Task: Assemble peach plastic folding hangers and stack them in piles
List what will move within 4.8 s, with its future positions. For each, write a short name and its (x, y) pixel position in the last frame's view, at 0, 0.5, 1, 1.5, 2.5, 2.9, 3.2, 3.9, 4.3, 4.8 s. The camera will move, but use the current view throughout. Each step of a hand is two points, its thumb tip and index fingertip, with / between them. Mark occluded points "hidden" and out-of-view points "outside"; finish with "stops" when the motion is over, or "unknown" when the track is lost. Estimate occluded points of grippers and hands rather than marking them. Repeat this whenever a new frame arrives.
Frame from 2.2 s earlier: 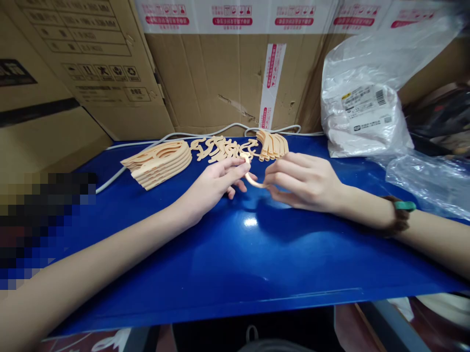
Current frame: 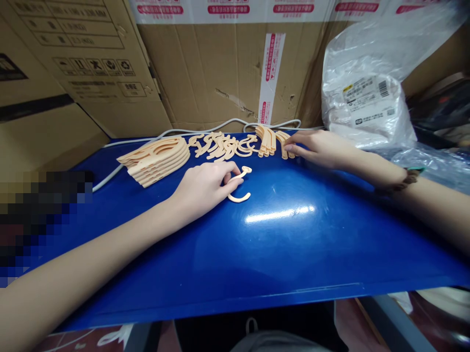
peach plastic hanger arm: (282, 143) (290, 148) (294, 150) (309, 172) (293, 183) (288, 203) (295, 180) (304, 146) (301, 138) (277, 135)
peach plastic hanger arm: (287, 143) (294, 147) (298, 149) (312, 169) (296, 180) stops
peach plastic hanger arm: (291, 142) (298, 146) (303, 148) (315, 166) (298, 176) stops

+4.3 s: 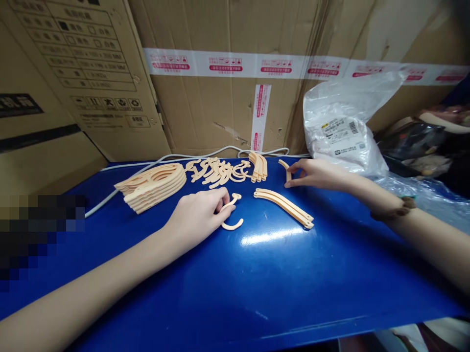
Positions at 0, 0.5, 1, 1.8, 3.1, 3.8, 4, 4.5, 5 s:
peach plastic hanger hook: (224, 219) (223, 218) (224, 219) (234, 236) (267, 175) (255, 184) (255, 184) (261, 178) (261, 179)
peach plastic hanger arm: (288, 170) (267, 167) stops
peach plastic hanger arm: (284, 204) (284, 204) (284, 204) (256, 232) hidden (232, 213) (228, 215) (231, 215) (233, 216)
peach plastic hanger arm: (286, 200) (286, 200) (286, 201) (263, 229) (262, 224) (273, 216) (269, 216) (264, 225) (264, 225)
left hand: (232, 206)/(225, 209) (232, 207)/(225, 210) (233, 205)/(225, 210) (246, 209)/(233, 230) (244, 212)/(238, 218) (239, 217)/(228, 216) (234, 217)/(227, 218) (238, 216)/(231, 218) (239, 221)/(236, 215)
right hand: (283, 185)/(288, 183) (272, 178)/(266, 167) (267, 191)/(286, 200) (253, 212)/(257, 211) (256, 192)/(259, 199) (258, 197)/(264, 206) (257, 198)/(262, 207) (260, 191)/(266, 201) (259, 198)/(262, 197)

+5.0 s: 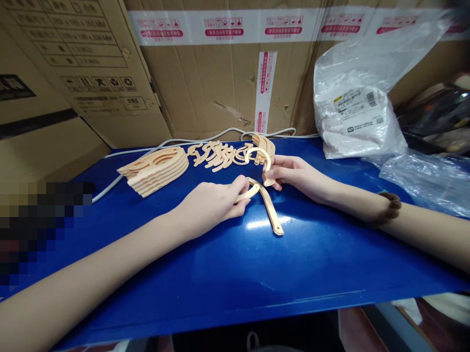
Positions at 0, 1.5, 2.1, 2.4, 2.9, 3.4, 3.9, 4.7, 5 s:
peach plastic hanger arm: (236, 198) (236, 193) (230, 192) (228, 192) stops
left hand: (242, 201)/(239, 196) (249, 195)/(245, 199) (249, 196)/(250, 195) (251, 198)/(249, 195) (248, 198)/(244, 196) (249, 201)/(243, 198) (248, 201)/(242, 201) (247, 199)/(243, 200) (248, 202)/(241, 204)
right hand: (264, 176)/(267, 176) (265, 176)/(267, 167) (265, 180)/(267, 170) (265, 178)/(267, 170) (265, 179)/(267, 172) (263, 180)/(266, 173) (260, 181)/(265, 173) (263, 182)/(259, 157) (262, 182)/(256, 160)

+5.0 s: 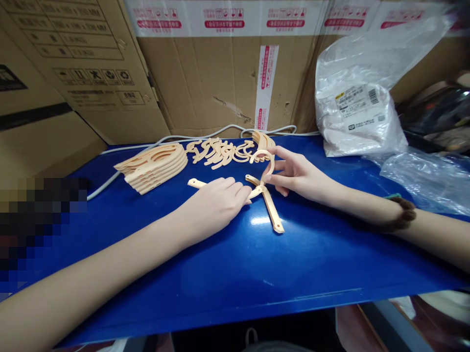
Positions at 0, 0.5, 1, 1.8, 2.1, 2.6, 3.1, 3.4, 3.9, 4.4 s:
peach plastic hanger hook: (269, 157) (273, 158) (279, 150) (246, 156) (251, 158) (250, 159) (250, 163) (252, 165) (255, 164) (251, 164)
peach plastic hanger arm: (225, 192) (226, 191) (213, 181) (218, 211) (223, 214) (220, 212) (216, 214) (215, 215) (216, 218) (222, 219)
peach plastic hanger arm: (269, 201) (269, 201) (269, 201) (261, 183) (264, 183) (267, 187) (278, 190) (283, 187) (286, 185) (283, 182)
left hand: (248, 199)/(241, 201) (254, 202)/(243, 203) (243, 187)/(250, 176) (251, 182)/(247, 185) (254, 187)/(251, 186) (255, 186)/(253, 190) (250, 183)/(254, 184) (251, 185)/(257, 184) (254, 189)/(254, 189) (257, 197)/(257, 195)
right hand: (263, 180)/(257, 156) (263, 181)/(256, 159) (261, 179)/(259, 162) (261, 182)/(258, 183) (262, 180)/(264, 188) (258, 191)/(268, 196) (258, 198)/(263, 196) (258, 201)/(256, 193) (260, 200)/(261, 192) (262, 191)/(261, 187)

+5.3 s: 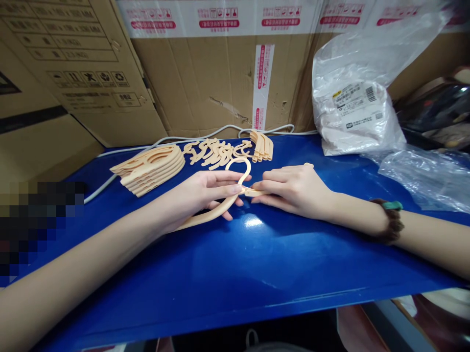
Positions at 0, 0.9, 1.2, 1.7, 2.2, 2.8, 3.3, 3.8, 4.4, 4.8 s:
peach plastic hanger hook: (248, 164) (250, 167) (250, 167) (249, 164) (250, 164) (251, 166) (256, 167) (255, 166) (252, 168) (255, 172)
right hand: (254, 200)/(255, 192) (254, 204)/(253, 197) (254, 206)/(253, 197) (254, 206)/(251, 197) (255, 204)/(259, 199) (255, 204)/(256, 200) (251, 209)/(262, 204) (253, 210)/(259, 204) (255, 208)/(257, 199) (254, 211)/(260, 200)

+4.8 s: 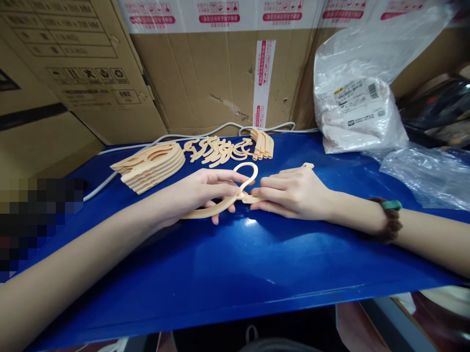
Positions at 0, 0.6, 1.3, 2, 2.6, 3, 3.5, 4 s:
peach plastic hanger hook: (255, 169) (255, 172) (252, 166) (246, 160) (251, 165) (248, 161) (252, 160) (253, 163)
left hand: (246, 192)/(254, 181) (247, 195)/(250, 190) (245, 189)/(251, 186) (242, 186)/(244, 183) (247, 191)/(249, 187) (248, 191)/(245, 189) (248, 186)/(249, 186) (250, 188)/(250, 189)
right hand: (254, 208)/(261, 197) (255, 201)/(254, 194) (254, 203)/(253, 193) (255, 197)/(254, 191) (255, 203)/(254, 192) stops

